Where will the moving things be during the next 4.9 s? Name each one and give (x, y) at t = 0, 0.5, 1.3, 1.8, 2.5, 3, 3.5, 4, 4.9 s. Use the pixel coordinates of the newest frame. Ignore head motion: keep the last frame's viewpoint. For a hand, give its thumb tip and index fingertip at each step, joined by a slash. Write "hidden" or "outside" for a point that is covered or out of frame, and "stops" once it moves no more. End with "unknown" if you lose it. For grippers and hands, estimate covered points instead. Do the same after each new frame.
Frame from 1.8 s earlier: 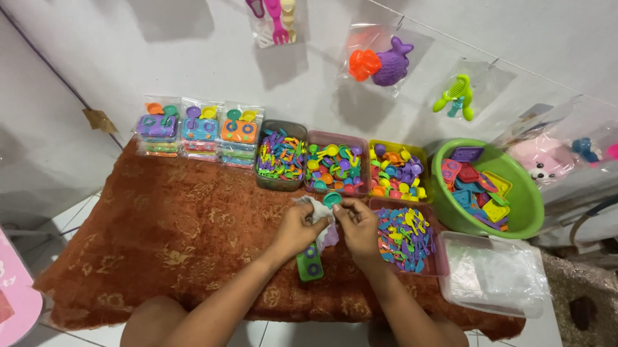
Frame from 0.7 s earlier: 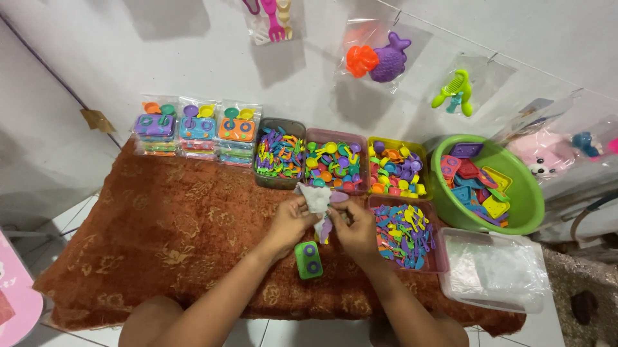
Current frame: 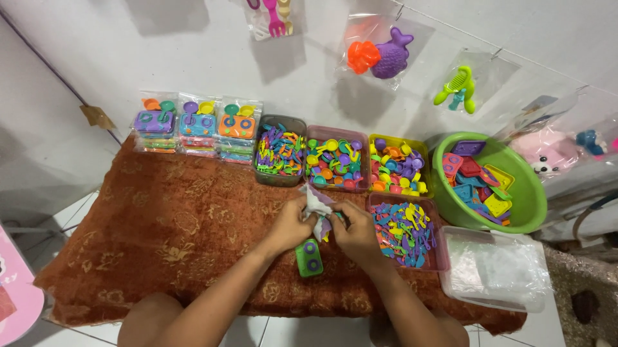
purple and white cloth: (319, 209) (321, 213) (287, 171) (243, 142) (191, 148) (214, 159) (214, 161) (242, 167) (305, 201)
teal toy frying pan: (334, 214) (338, 213) (327, 237) (338, 233) stops
small purple toy utensils: hidden hidden hidden hidden hidden hidden hidden (298, 130) (313, 203)
left hand: (319, 217)/(323, 210) (321, 220)/(318, 225) (275, 172)/(273, 168) (250, 169)/(225, 167) (168, 146)/(183, 144) (189, 154)/(193, 150) (189, 158)/(194, 155) (226, 162)/(233, 158) (303, 201)/(302, 193)
right hand: (328, 215)/(328, 213) (331, 215)/(329, 212) (330, 232)/(332, 233) (314, 184)/(314, 180) (271, 165)/(271, 154) (278, 136)/(282, 137) (271, 130)/(272, 133) (302, 133)/(308, 131) (321, 209)/(324, 201)

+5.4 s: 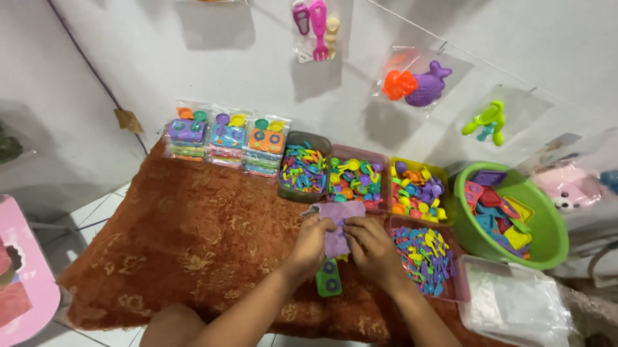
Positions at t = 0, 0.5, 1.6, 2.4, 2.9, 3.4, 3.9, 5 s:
left hand: (334, 224)/(335, 217) (329, 212)/(342, 215) (326, 215)/(338, 215) (326, 217)/(334, 217) (328, 219)/(340, 219) (327, 218)/(335, 221) (329, 218)/(338, 217) (323, 216)/(329, 220)

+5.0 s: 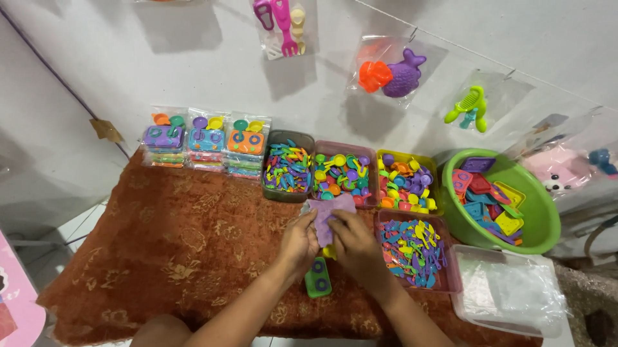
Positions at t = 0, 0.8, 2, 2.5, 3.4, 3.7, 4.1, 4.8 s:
left hand: (311, 213)/(318, 216) (317, 210)/(320, 219) (325, 217)/(327, 218) (324, 216)/(325, 222) (318, 215)/(316, 226) (318, 214)/(317, 225) (324, 213)/(321, 226) (316, 213)/(313, 225)
right hand: (334, 226)/(328, 221) (338, 227)/(330, 220) (333, 225)/(330, 221) (330, 227)/(328, 222) (331, 232)/(324, 227) (333, 234)/(325, 230) stops

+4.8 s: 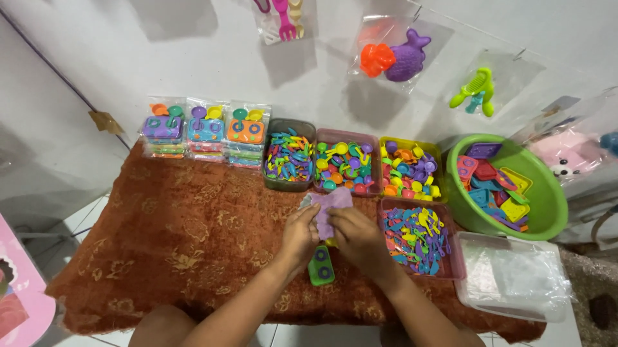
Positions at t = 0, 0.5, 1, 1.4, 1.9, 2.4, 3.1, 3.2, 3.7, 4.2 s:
purple and white cloth: (326, 207) (326, 207) (327, 209) (329, 210) (329, 210) (330, 207) (297, 187) (294, 188) (253, 169) (220, 160)
small purple toy utensils: hidden hidden hidden hidden hidden hidden (339, 211) (335, 216) (312, 237) (295, 233)
left hand: (318, 202)/(315, 213) (313, 199)/(308, 213) (317, 200)/(310, 215) (322, 201)/(319, 214) (320, 201)/(317, 214) (317, 199)/(312, 214) (275, 183)/(276, 187) (271, 185)/(273, 185) (236, 166)/(232, 161) (206, 170)/(202, 156)
right hand: (335, 223)/(326, 222) (331, 226)/(324, 224) (330, 228)/(324, 227) (336, 224)/(329, 222) (338, 220)/(330, 221) (331, 226)/(324, 226) (343, 214)/(339, 199) (346, 207)/(333, 202) (324, 233)/(322, 225) (292, 151)/(291, 149)

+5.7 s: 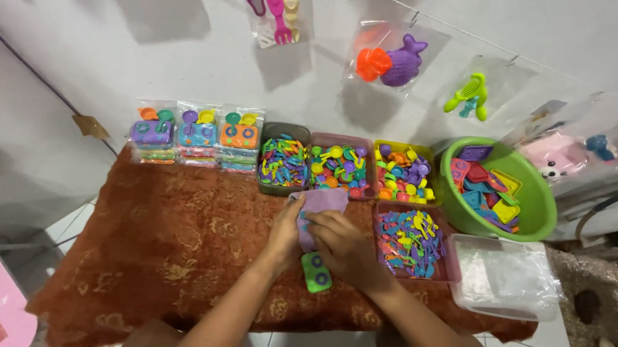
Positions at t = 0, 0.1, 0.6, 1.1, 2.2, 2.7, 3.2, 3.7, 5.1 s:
purple and white cloth: (316, 209) (319, 207) (318, 210) (320, 220) stops
small blue toy utensils: (305, 221) (305, 225) (313, 227) (320, 226) (328, 217) (321, 220) (330, 218) (320, 226) (318, 230)
left hand: (298, 199)/(312, 201) (299, 202)/(312, 205) (300, 204)/(314, 201) (305, 209)/(318, 207) (312, 207)/(321, 210) (311, 207)/(320, 213) (314, 206)/(322, 213) (316, 206)/(317, 224) (312, 208)/(311, 227)
right hand: (313, 239)/(306, 227) (311, 239)/(304, 225) (319, 238)/(313, 227) (324, 232)/(319, 224) (334, 224)/(324, 220) (329, 228)/(321, 223) (334, 224)/(326, 219) (327, 232)/(322, 227) (327, 235)/(319, 230)

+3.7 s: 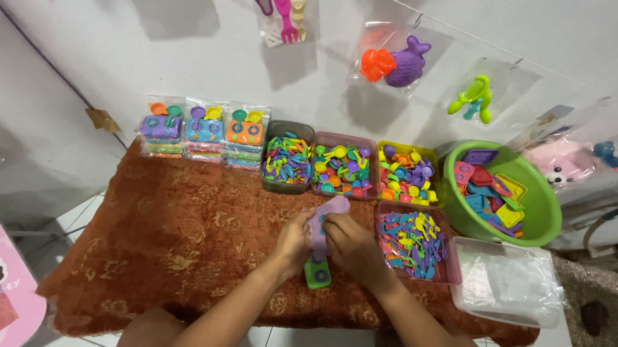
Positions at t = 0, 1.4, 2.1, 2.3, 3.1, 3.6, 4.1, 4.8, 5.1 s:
left hand: (318, 203)/(318, 221) (314, 206)/(313, 224) (315, 202)/(312, 219) (319, 201)/(305, 226) (309, 214)/(327, 214) (315, 207)/(314, 221) (315, 204)/(309, 221) stops

